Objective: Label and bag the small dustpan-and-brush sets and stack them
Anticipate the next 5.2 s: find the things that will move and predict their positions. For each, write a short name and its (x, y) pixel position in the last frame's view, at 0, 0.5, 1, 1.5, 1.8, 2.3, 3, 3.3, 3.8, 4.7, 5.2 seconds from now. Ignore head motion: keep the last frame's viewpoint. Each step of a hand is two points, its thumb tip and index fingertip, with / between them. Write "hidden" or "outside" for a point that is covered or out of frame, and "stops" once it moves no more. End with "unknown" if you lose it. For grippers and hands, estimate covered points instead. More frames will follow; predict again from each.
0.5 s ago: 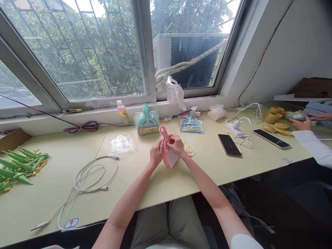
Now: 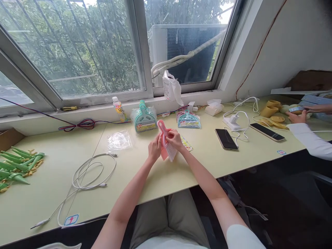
pink dustpan: (163, 148) (152, 135) (151, 149) (160, 153) (164, 152) (167, 152) (170, 151) (169, 151) (170, 149) (167, 149) (165, 150)
pink hand brush: (168, 144) (187, 133) (176, 147) (196, 141) (197, 140) (173, 151) (170, 152) (170, 152) (171, 150) (167, 150) (166, 151)
left hand: (162, 137)/(163, 132) (139, 132)/(142, 133) (145, 142)/(144, 145) (151, 144)/(149, 150) (154, 144)/(152, 152) (152, 145)/(145, 149) (152, 147)/(158, 144) (152, 147)/(158, 144) (153, 147)/(158, 145) (154, 146)/(160, 144) (154, 144)/(156, 136)
right hand: (166, 136)/(168, 138) (184, 125)/(185, 129) (173, 142)/(176, 140) (191, 137)/(192, 135) (195, 133)/(195, 132) (170, 146)/(169, 143) (164, 146)/(164, 147) (164, 146)/(165, 145) (164, 146)/(165, 144) (162, 145)/(164, 145) (161, 146)/(162, 144)

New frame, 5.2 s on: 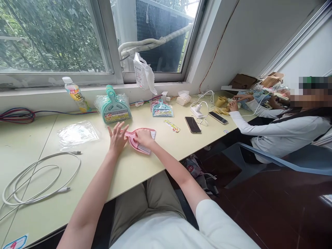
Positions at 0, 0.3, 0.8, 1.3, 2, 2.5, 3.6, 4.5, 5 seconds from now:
pink dustpan: (141, 140) (130, 138) (127, 131) (125, 131) (120, 132) (122, 126) stops
pink hand brush: (141, 141) (130, 138) (127, 132) (126, 132) (121, 132) (122, 126) stops
colorful paper label: (172, 126) (172, 126) (167, 132) (149, 153) (139, 148) (130, 131) (130, 128) (128, 131) (128, 130)
clear plastic bag: (78, 134) (78, 134) (78, 134) (78, 134) (78, 134) (78, 134) (88, 134) (79, 134) (86, 117)
left hand: (127, 136)/(129, 127) (127, 130)/(133, 127) (126, 132)/(125, 125) (123, 133)/(121, 125) (120, 132)/(116, 126) (124, 135)/(115, 122) (105, 138)/(107, 138) (72, 135)/(75, 131) (96, 130)/(100, 127)
right hand: (135, 137)/(137, 135) (129, 128)/(130, 123) (161, 140)/(163, 133) (152, 154)/(150, 149) (134, 145)/(137, 143) (130, 128)/(138, 125) (130, 129)/(133, 127) (127, 131)/(130, 129) (128, 132)/(131, 130)

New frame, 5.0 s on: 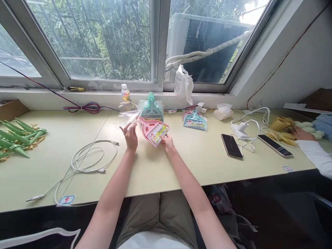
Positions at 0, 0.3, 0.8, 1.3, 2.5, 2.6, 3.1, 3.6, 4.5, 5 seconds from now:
pink dustpan: (154, 130) (150, 133) (155, 133) (156, 131) (159, 125) (161, 126) stops
pink hand brush: (154, 130) (150, 133) (155, 133) (156, 131) (159, 125) (161, 126) (161, 127) (165, 129) (165, 126) (163, 127)
colorful paper label: (159, 133) (157, 136) (159, 136) (161, 134) (163, 130) (165, 131) (164, 133) (167, 135) (167, 131) (166, 131)
clear plastic bag: (130, 116) (126, 116) (130, 121) (144, 115) (153, 118) (155, 120) (157, 119) (163, 123) stops
left hand: (134, 128)/(138, 126) (127, 127)/(129, 123) (136, 130)/(141, 125) (144, 132)/(139, 123) (155, 136)/(157, 133) (156, 135)/(159, 134) (159, 137)/(157, 127) (162, 138)/(159, 128) (163, 138)/(164, 134) (161, 137)/(158, 129)
right hand: (158, 135)/(161, 134) (156, 137)/(159, 134) (159, 139)/(160, 135) (159, 137)/(162, 133) (162, 133)/(165, 131) (164, 133)/(167, 131) (168, 132)/(167, 132) (176, 131)/(172, 132) (171, 131)/(172, 129) (169, 132)/(171, 130)

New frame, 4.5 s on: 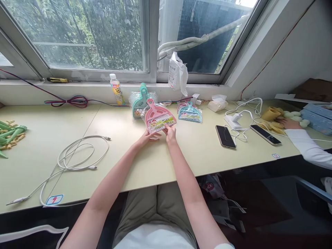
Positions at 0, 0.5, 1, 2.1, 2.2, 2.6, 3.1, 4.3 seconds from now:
pink dustpan: (159, 118) (157, 119) (155, 118) (148, 126) (147, 128) (148, 129) (151, 122) (144, 108)
pink hand brush: (159, 118) (157, 119) (155, 118) (148, 124) (148, 126) (148, 127) (151, 122) (144, 108)
colorful paper label: (161, 124) (159, 124) (158, 124) (149, 125) (148, 127) (149, 129) (152, 128) (144, 114)
clear plastic bag: (158, 116) (156, 116) (155, 117) (148, 124) (148, 126) (148, 128) (151, 123) (144, 108)
left hand: (156, 131)/(158, 127) (154, 130)/(152, 122) (152, 128)/(148, 119) (142, 127)/(145, 125) (141, 127)/(144, 125) (141, 133)/(145, 127) (144, 134)/(147, 125) (135, 116)/(133, 114)
right hand: (165, 123)/(166, 122) (163, 124)/(165, 123) (162, 124)/(163, 122) (162, 123)/(160, 124) (161, 124)/(160, 125) (159, 126)/(158, 127) (160, 127)/(163, 123) (154, 114)/(156, 110)

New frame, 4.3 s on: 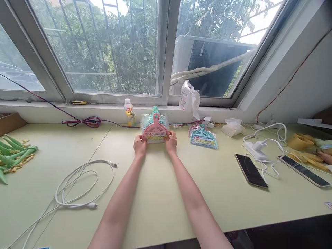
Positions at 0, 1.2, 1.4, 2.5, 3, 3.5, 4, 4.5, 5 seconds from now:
pink dustpan: (156, 131) (156, 134) (156, 134) (157, 131) (157, 132) (157, 138) stops
teal dustpan set with blue bristles: (203, 138) (203, 138) (203, 138) (204, 139) (204, 144) (166, 152) (160, 148) (160, 145) (163, 147)
clear plastic bag: (203, 138) (203, 138) (203, 138) (204, 139) (203, 143) (165, 148) (160, 145) (159, 141) (160, 141)
left hand: (146, 139)/(144, 137) (145, 136)/(139, 133) (145, 136)/(139, 133) (160, 144)/(164, 138) (159, 146)/(164, 143) (159, 152)/(159, 149) (154, 151)/(154, 147) (154, 151)/(154, 144) (155, 152)/(155, 144)
right hand: (166, 138)/(168, 133) (219, 144)/(221, 144) (218, 143)/(218, 146) (218, 146)/(219, 144) (220, 152)/(219, 147) (184, 151)/(181, 145) (164, 164)/(164, 166) (166, 162)/(165, 160) (174, 152)/(176, 156)

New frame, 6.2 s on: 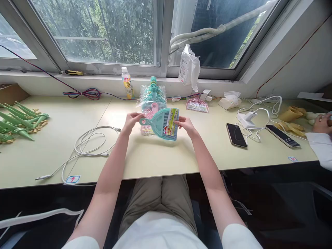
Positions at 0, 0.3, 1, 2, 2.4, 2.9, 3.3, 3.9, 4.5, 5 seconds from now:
pink dustpan: (151, 122) (151, 122) (155, 124) (153, 98) stops
pink hand brush: (153, 116) (153, 116) (154, 124) (152, 97) (153, 95) (153, 99) stops
colorful paper label: (147, 129) (147, 129) (154, 130) (152, 104) (153, 102) (153, 104) (153, 103) (154, 105) stops
clear plastic bag: (151, 122) (151, 122) (155, 124) (153, 98) stops
teal dustpan set with blue bristles: (163, 124) (187, 111) (193, 120) (193, 120) (193, 120) (193, 120) (193, 120) (193, 120) (194, 116) (188, 116)
clear plastic bag: (144, 116) (117, 118) (122, 114) stops
left hand: (145, 114)/(144, 115) (112, 117)/(113, 117) (147, 120)/(144, 123) (144, 99)/(140, 95) (144, 98)/(142, 94) (145, 101)/(140, 97) (143, 99)/(141, 101) (143, 100)/(143, 102) (145, 109)/(145, 103) (147, 118)/(149, 117)
right hand: (173, 122)/(173, 119) (193, 114)/(195, 115) (177, 120)/(177, 121) (164, 104)/(167, 100) (163, 102)/(165, 101) (162, 100)/(168, 97) (165, 98)/(165, 101) (166, 99)/(165, 102) (210, 109)/(210, 105) (197, 121)/(197, 120)

